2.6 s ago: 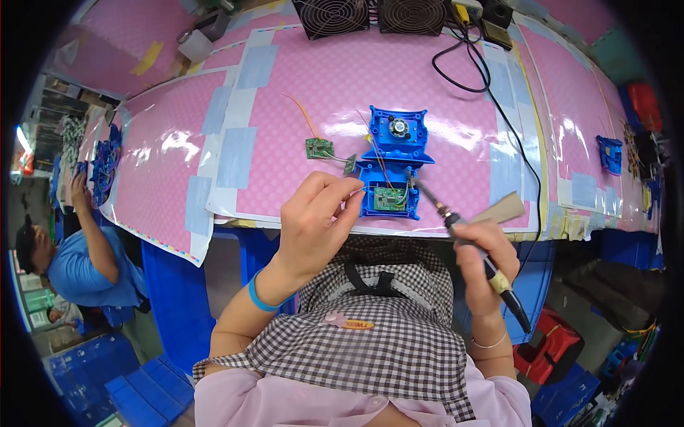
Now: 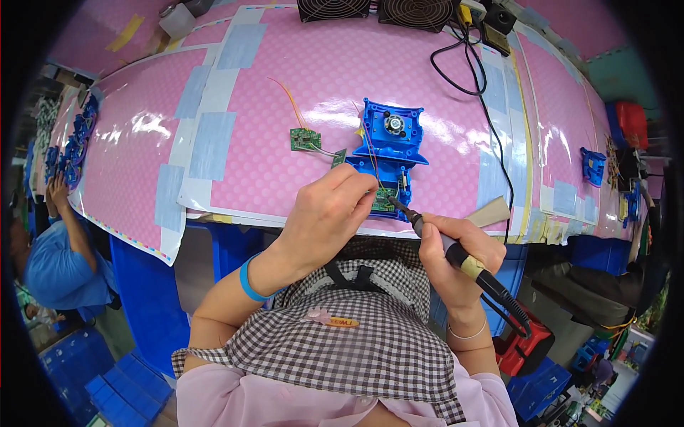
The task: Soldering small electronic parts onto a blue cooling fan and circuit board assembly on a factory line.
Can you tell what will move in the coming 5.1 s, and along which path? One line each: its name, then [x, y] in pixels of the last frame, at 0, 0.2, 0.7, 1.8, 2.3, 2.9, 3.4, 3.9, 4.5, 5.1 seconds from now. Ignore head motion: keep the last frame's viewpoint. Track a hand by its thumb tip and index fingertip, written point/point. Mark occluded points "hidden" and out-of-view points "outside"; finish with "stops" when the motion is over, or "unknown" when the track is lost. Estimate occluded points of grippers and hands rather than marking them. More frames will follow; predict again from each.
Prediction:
soldering iron: [449, 249] [449, 248] [451, 246] [450, 242] [452, 242] [484, 232] [490, 219] [399, 187] [363, 175] [359, 174]
thin yellow wire: [292, 102] [292, 102] [292, 102] [292, 102] [292, 102] [292, 102] [292, 102] [291, 89] [271, 93] [271, 91]
right hand: [426, 225]/[431, 216] [425, 225]/[429, 217] [426, 225]/[428, 215] [428, 225]/[427, 215] [432, 225]/[431, 215] [469, 224]/[471, 200] [479, 222]/[477, 195] [362, 166]/[364, 152] [324, 157]/[322, 143] [322, 152]/[322, 142]

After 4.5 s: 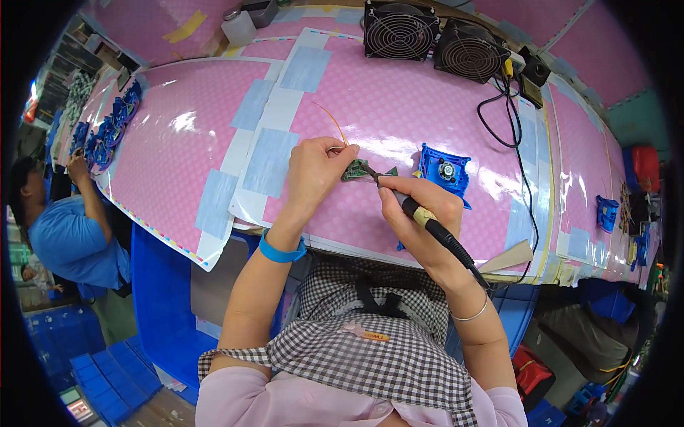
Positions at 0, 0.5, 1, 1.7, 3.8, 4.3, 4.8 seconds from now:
soldering iron: [419, 213] [416, 212] [448, 207] [506, 287] [489, 281] stops
small linked green circuit boards: [356, 170] [356, 170] [333, 141] [340, 175] [335, 206] stops
thin yellow wire: [336, 123] [335, 121] [311, 122] [435, 191] [428, 192] stops
left hand: [354, 146]/[344, 153] [355, 147]/[347, 154] [323, 127]/[324, 123] [419, 210]/[419, 201] [422, 220]/[416, 215] stops
right hand: [387, 192]/[386, 180] [385, 188]/[386, 178] [420, 183]/[420, 171] [495, 275]/[497, 263] [471, 262]/[474, 255] [466, 261]/[471, 254] [464, 261]/[469, 254]

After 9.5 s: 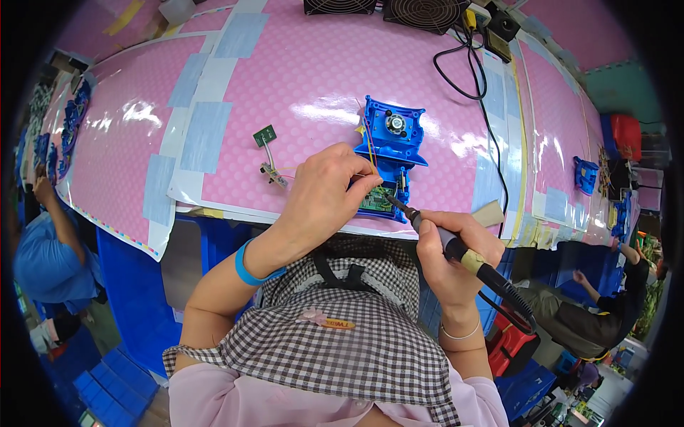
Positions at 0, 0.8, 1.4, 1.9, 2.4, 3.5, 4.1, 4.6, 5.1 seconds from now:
soldering iron: [451, 246] [456, 249] [462, 250] [486, 259] [509, 256] [502, 249] [506, 232] [496, 221] [464, 196]
thin yellow wire: [370, 147] [370, 147] [370, 147] [369, 156] [365, 156] [368, 169] [365, 162] hidden hidden
thin solder wire: hidden hidden hidden hidden hidden hidden [310, 178] [361, 164] [382, 138]
left hand: [374, 180]/[368, 178] [374, 181]/[368, 178] [377, 184]/[369, 176] [340, 159]/[335, 145] [361, 130]/[358, 126] [360, 154]/[357, 151] [337, 177]/[334, 164] [376, 156]/[376, 146] [372, 143]/[374, 135]
right hand: [426, 222]/[430, 215] [431, 224]/[434, 217] [441, 228]/[442, 220] [468, 233]/[472, 222] [497, 233]/[497, 221] [484, 228]/[486, 215] [495, 222]/[495, 204] [481, 212]/[484, 194] [445, 181]/[446, 167]

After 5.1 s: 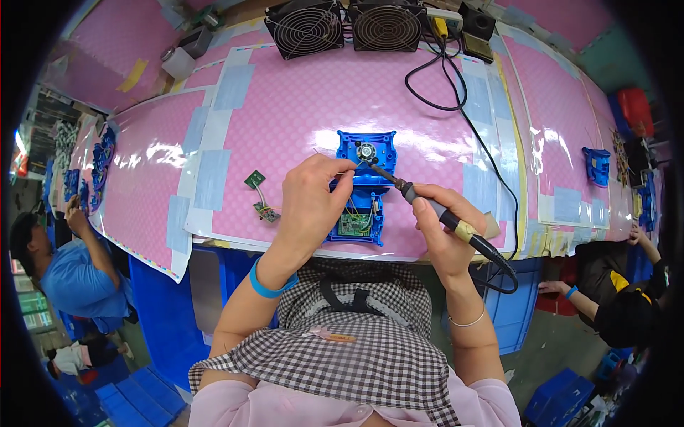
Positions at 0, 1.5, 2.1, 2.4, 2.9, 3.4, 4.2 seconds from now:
soldering iron: [440, 212] [470, 216] [507, 215] [528, 212] [520, 229] [546, 247] [599, 181]
blue housing half with round fan: [367, 155] [367, 155] [367, 155] [367, 155] [367, 155] [372, 159] [133, 134]
blue housing half with circuit board: [357, 219] [357, 219] [357, 219] [357, 219] [357, 219] [315, 187] [126, 164]
left hand: [348, 173]/[350, 165] [354, 170]/[353, 159] [382, 207]/[366, 193] [264, 218]/[258, 197] [221, 76]/[219, 74] [349, 190]/[342, 186] [222, 192]/[234, 207]
right hand: [418, 200]/[418, 186] [451, 201]/[450, 187] [506, 202]/[499, 182] [529, 208]/[525, 186] [523, 219]/[519, 201] [541, 228]/[540, 209] [580, 169]/[601, 172]

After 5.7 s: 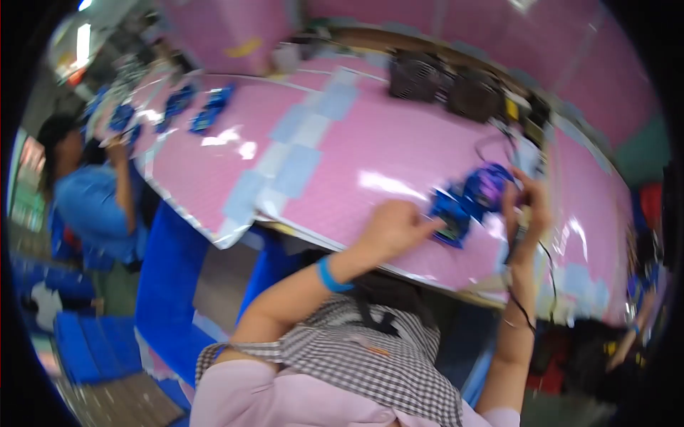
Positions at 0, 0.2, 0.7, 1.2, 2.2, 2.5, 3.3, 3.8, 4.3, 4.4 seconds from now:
soldering iron: [519, 224] [534, 202] [496, 229] [505, 221] [518, 281] [488, 274] [477, 267] [502, 260] stops
thin solder wire: hidden hidden hidden hidden [395, 202] [429, 207] [435, 203] hidden hidden hidden
blue housing half with round fan: [488, 187] [495, 200] [466, 204] [452, 201] [441, 202] stops
blue housing half with circuit board: [452, 217] [443, 228] [411, 241] [427, 243] [420, 251] stops
left hand: [436, 225]/[411, 227] [430, 230]/[409, 231] [404, 254]/[379, 258] [421, 254]/[399, 254] [383, 219]/[384, 215] [418, 210]/[425, 206] [425, 204]/[431, 199] [438, 211]/[446, 204] stops
right hand: [511, 188]/[518, 194] [518, 184]/[528, 187] [482, 216]/[491, 223] [487, 212]/[497, 219] [520, 270]/[514, 257] [477, 265]/[480, 253] [464, 256]/[468, 243] [490, 245]/[490, 236] unknown

